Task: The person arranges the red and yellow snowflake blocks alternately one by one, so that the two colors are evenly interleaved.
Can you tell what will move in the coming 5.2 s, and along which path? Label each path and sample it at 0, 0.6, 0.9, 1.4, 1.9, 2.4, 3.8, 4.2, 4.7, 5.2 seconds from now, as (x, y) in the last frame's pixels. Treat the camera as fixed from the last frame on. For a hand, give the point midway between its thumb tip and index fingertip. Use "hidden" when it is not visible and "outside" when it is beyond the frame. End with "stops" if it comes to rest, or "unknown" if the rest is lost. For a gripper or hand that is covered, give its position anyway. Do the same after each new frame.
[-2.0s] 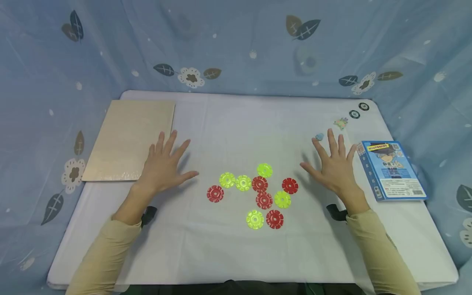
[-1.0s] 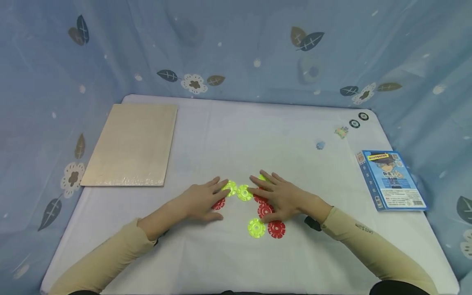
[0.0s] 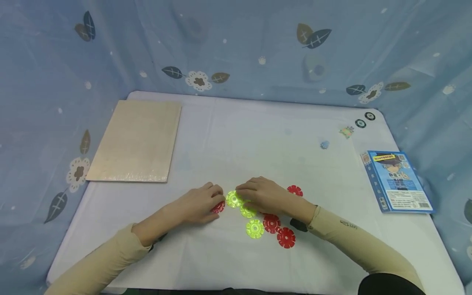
red snowflake block: (218, 206) (214, 209) (215, 208) (216, 199) (215, 200) (212, 172) (209, 164) stops
yellow snowflake block: (235, 199) (234, 201) (234, 202) (234, 201) (233, 202) (233, 201) (227, 160) (223, 160) stops
left hand: (222, 210) (216, 212) (217, 210) (217, 198) (216, 202) (213, 176) (209, 167) stops
right hand: (242, 202) (233, 205) (233, 206) (234, 207) (233, 206) (233, 207) (225, 160) (220, 159) (222, 158) (251, 166)

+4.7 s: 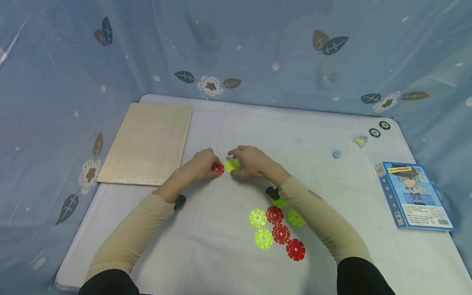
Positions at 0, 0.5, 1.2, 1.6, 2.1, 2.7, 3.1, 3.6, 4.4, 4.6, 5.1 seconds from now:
red snowflake block: (305, 203) (305, 203) (303, 201) (304, 205) (304, 194) (259, 171) (249, 168) stops
right hand: (232, 164) (261, 173) (296, 205) (303, 210) (303, 200) (259, 175) (249, 172) (247, 171) (278, 186) (284, 196) (278, 206)

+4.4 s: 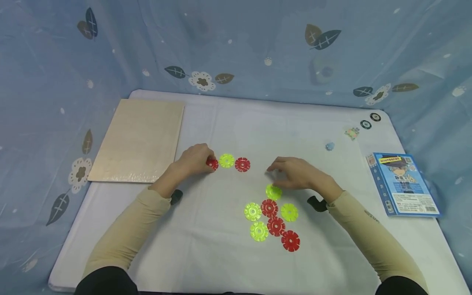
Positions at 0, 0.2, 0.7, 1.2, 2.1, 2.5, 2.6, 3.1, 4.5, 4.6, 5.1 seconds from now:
yellow snowflake block: (274, 192) (274, 192) (274, 193) (273, 194) (282, 178) (274, 169) (271, 167) (261, 166) stops
right hand: (272, 180) (278, 190) (272, 199) (271, 199) (283, 182) (274, 172) (271, 170) (262, 168) (288, 202) (285, 206) (268, 214)

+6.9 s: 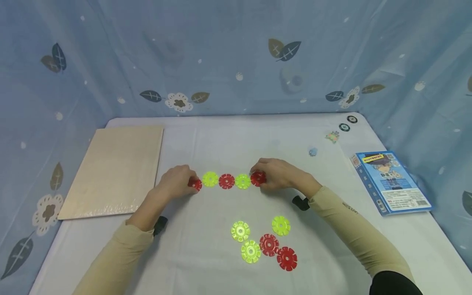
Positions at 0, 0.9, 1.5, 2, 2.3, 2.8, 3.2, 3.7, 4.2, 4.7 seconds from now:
yellow snowflake block: (281, 225) (281, 225) (279, 227) (287, 213) (288, 195) (280, 178) (275, 177) stops
right hand: (258, 181) (282, 212) (276, 235) (283, 219) (286, 200) (278, 181) (273, 180) (273, 180) (280, 185) (283, 225)

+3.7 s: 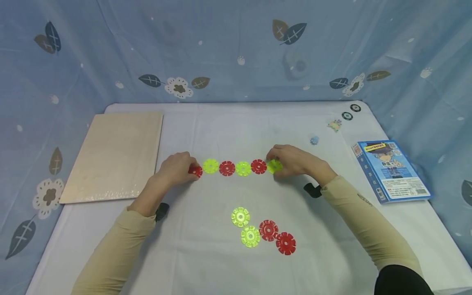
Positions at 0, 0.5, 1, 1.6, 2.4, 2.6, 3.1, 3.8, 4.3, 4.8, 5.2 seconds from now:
red snowflake block: (285, 243) (285, 243) (285, 243) (285, 243) (285, 235) (290, 224) (296, 180) (291, 165) stops
right hand: (273, 169) (281, 174) (283, 213) (283, 248) (287, 239) (291, 228) (296, 185) (292, 170) (291, 170) (281, 174) (265, 200)

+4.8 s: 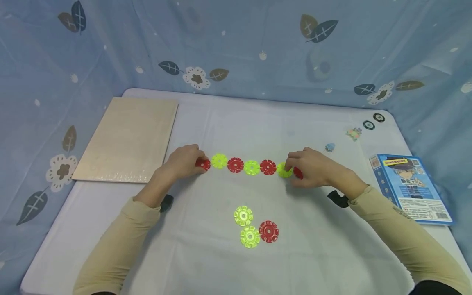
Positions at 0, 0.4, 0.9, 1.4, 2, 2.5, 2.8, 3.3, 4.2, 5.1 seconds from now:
yellow snowflake block: (250, 237) (250, 237) (250, 237) (249, 239) (246, 239) (281, 201) (308, 177) (320, 172) stops
right hand: (291, 178) (272, 202) (260, 233) (248, 246) (247, 244) (282, 207) (308, 182) (320, 175) (310, 173) (265, 221)

